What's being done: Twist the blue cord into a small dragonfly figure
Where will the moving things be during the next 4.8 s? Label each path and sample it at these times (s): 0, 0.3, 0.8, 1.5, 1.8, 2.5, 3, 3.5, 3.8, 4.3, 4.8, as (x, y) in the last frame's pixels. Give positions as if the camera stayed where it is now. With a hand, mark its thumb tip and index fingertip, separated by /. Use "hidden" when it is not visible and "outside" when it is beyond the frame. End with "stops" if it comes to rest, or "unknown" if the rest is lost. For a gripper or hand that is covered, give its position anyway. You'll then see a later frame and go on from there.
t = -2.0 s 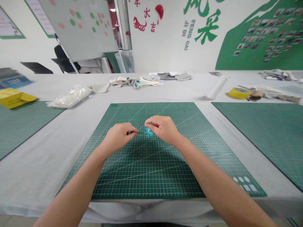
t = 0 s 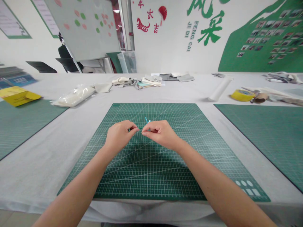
blue cord figure with green stem: (147, 122) (155, 135) (160, 142) (146, 116) (147, 122) (157, 142) (159, 137) (147, 117) (147, 120) (157, 139) (158, 143)
left hand: (137, 129)/(136, 131) (141, 135)/(142, 137) (146, 140)/(146, 143) (135, 124)/(134, 125) (137, 128)/(137, 130) (144, 139)/(143, 143) (144, 138)/(143, 139) (136, 125)/(135, 126) (135, 126)/(136, 127) (142, 137)/(144, 140) (145, 140)/(144, 144)
right hand: (143, 133)/(143, 136) (149, 125)/(149, 128) (151, 127)/(152, 127) (141, 139)/(142, 141) (143, 135)/(142, 139) (151, 127)/(151, 129) (147, 130)/(149, 130) (142, 139)/(143, 141) (142, 138)/(142, 143) (148, 126)/(148, 129) (150, 127)/(151, 128)

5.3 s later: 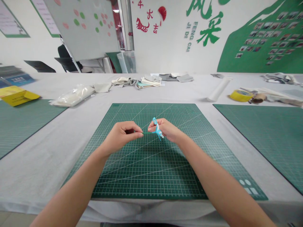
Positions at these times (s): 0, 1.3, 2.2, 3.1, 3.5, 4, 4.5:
blue cord figure with green stem: (157, 131) (156, 136) (158, 130) (149, 129) (159, 142) (161, 140) (147, 117)
left hand: (142, 134)/(141, 136) (142, 136)/(144, 139) (143, 134)/(142, 135) (139, 132)/(140, 134) (145, 140)/(145, 143) (145, 141)/(144, 143) (137, 126)/(136, 126)
right hand: (148, 130)/(151, 130) (149, 124)/(148, 127) (149, 130)/(152, 130) (144, 132)/(143, 135) (150, 125)/(150, 127) (149, 130)/(151, 129) (143, 139)/(143, 141)

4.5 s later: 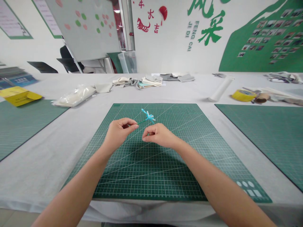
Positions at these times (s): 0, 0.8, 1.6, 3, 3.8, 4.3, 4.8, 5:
blue cord figure with green stem: (148, 117) (152, 127) (161, 137) (151, 129) (162, 141) (148, 115) stops
left hand: (138, 126)/(137, 126) (142, 134)/(143, 136) (146, 138)/(145, 140) (142, 132)/(144, 134) (146, 138)/(150, 141) (140, 126)/(138, 125) (138, 125)/(137, 123) (137, 125)/(136, 123)
right hand: (143, 140)/(144, 141) (147, 128)/(147, 131) (149, 129)/(152, 129) (150, 124)/(149, 128) (153, 126)/(154, 126) (149, 132)/(150, 132) (147, 134)/(147, 137) (146, 136)/(145, 140)

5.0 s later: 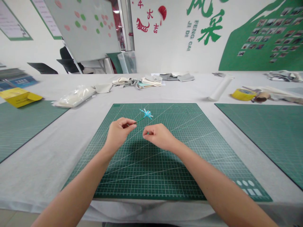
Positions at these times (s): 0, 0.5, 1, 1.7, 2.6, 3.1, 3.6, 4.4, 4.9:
blue cord figure with green stem: (146, 114) (148, 120) (157, 138) (149, 116) (131, 106) (126, 104) (134, 107) (147, 117) (150, 119)
left hand: (136, 125)/(136, 123) (136, 128)/(138, 127) (142, 135)/(147, 139) (141, 128)/(141, 124) (130, 120)/(128, 116) (126, 118)/(124, 114) (131, 121)/(130, 117) (142, 128)/(142, 125) (143, 129)/(141, 127)
right hand: (146, 136)/(145, 140) (144, 136)/(144, 141) (151, 125)/(150, 128) (149, 130)/(151, 130) (176, 120)/(179, 120) (197, 119)/(200, 121) (222, 110)/(223, 115) (139, 128)/(140, 125) (143, 125)/(145, 128)

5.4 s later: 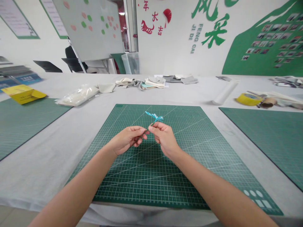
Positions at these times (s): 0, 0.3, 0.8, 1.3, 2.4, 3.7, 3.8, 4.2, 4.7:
blue cord figure with green stem: (155, 120) (155, 121) (156, 119) (153, 117) (152, 137) (150, 118) (151, 118) (154, 123) (164, 146)
left hand: (146, 130)/(147, 134) (148, 132)/(146, 138) (149, 132)/(148, 136) (145, 129)/(144, 133) (143, 137)/(145, 141) (141, 127)/(140, 131) (141, 127)/(140, 132) (142, 131)/(142, 134) (147, 143)/(148, 148)
right hand: (149, 126)/(151, 130) (149, 127)/(150, 131) (150, 126)/(151, 130) (148, 130)/(146, 133) (155, 128)/(153, 130) (149, 139)/(150, 141) (148, 141)/(148, 143) (148, 137)/(148, 140) (153, 130)/(153, 132)

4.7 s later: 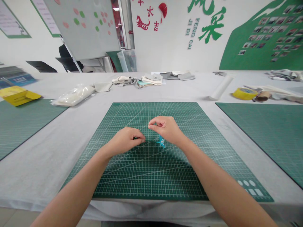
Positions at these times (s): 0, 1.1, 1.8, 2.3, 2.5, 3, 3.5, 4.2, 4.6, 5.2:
blue cord figure with green stem: (160, 142) (149, 116) (152, 125) (159, 143) (160, 144) (155, 123) (147, 113) (151, 123) (160, 142) (162, 143)
left hand: (144, 140)/(145, 144) (137, 126)/(138, 128) (139, 132)/(140, 135) (143, 140)/(143, 145) (143, 142)/(143, 146) (140, 130)/(141, 134) (136, 124)/(137, 127) (140, 133)/(141, 137) (142, 141)/(143, 146) (144, 144)/(144, 148)
right hand: (150, 126)/(149, 129) (142, 140)/(143, 142) (147, 129)/(148, 132) (150, 126)/(150, 128) (150, 127)/(151, 128) (149, 129)/(152, 130) (146, 134)/(147, 135) (145, 132)/(146, 135) (149, 127)/(149, 130) (151, 126)/(152, 127)

